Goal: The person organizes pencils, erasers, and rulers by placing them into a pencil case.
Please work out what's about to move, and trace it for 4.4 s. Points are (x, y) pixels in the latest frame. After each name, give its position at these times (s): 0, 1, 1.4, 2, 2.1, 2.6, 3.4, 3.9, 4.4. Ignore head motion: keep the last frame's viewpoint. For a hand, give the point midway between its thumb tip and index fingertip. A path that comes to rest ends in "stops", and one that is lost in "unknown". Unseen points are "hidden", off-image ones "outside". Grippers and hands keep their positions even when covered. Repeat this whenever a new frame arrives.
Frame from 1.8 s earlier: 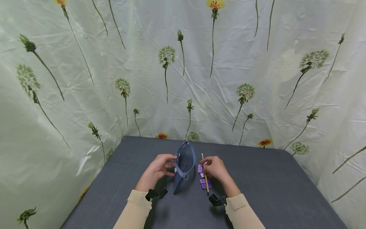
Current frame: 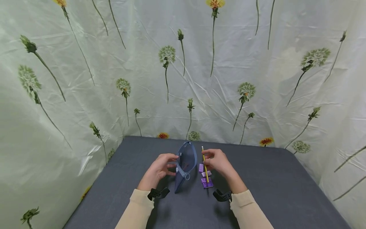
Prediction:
yellow pencil: (205, 165) (199, 161) (194, 161) (190, 163) (190, 163) (189, 165) (188, 166) (181, 163) (181, 163)
right hand: (201, 158) (195, 154) (189, 155) (185, 155) stops

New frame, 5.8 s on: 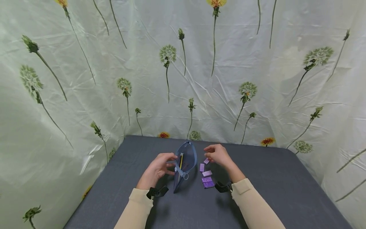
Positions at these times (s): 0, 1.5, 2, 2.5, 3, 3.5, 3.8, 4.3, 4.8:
purple eraser: (206, 162) (207, 161) (206, 162) (206, 163) (207, 163) (207, 163) (208, 161) (206, 156) (202, 154)
right hand: (203, 154) (206, 162) (206, 163) (205, 165) (206, 165) (207, 165) (207, 164) (205, 160) (202, 157)

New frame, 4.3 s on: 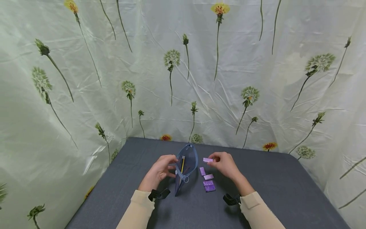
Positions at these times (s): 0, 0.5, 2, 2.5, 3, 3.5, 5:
purple eraser: (208, 160) (204, 157) (191, 158) (189, 160) (187, 166) stops
right hand: (207, 163) (203, 160) (190, 161) (188, 161) (190, 157) (195, 155) (209, 171)

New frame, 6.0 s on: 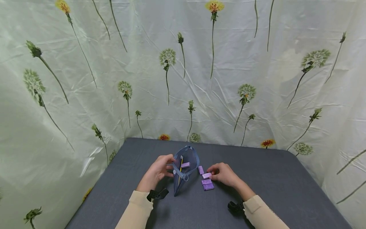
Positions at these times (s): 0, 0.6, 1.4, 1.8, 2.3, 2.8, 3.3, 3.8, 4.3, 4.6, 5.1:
light purple eraser: (207, 176) (208, 176) (208, 169) (206, 165) (202, 162) (195, 161) (190, 164) (186, 171) stops
right hand: (208, 176) (209, 178) (209, 172) (207, 167) (202, 165) (195, 163) (190, 165) (188, 166) (193, 160) (199, 160) (204, 162)

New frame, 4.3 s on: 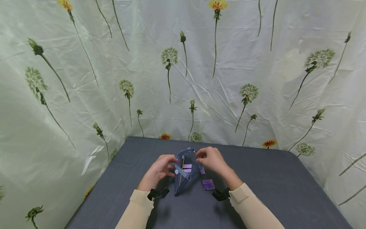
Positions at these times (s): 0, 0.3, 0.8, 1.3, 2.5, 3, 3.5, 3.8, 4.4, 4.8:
purple eraser: (202, 171) (202, 171) (202, 171) (203, 171) (203, 171) (205, 171) (205, 173) (207, 171) (208, 165) (204, 162)
right hand: (194, 160) (200, 159) (205, 162) (202, 169) (200, 174) (203, 175) (205, 176) (207, 175) (208, 168) (203, 165)

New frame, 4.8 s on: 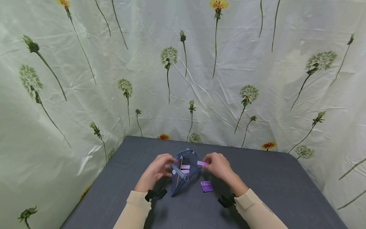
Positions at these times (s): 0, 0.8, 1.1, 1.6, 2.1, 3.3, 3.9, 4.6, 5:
purple eraser: (202, 163) (187, 167) stops
right hand: (202, 167) (189, 170) (191, 168) (200, 166) (204, 171) (206, 184) (206, 185) (207, 185) (209, 184)

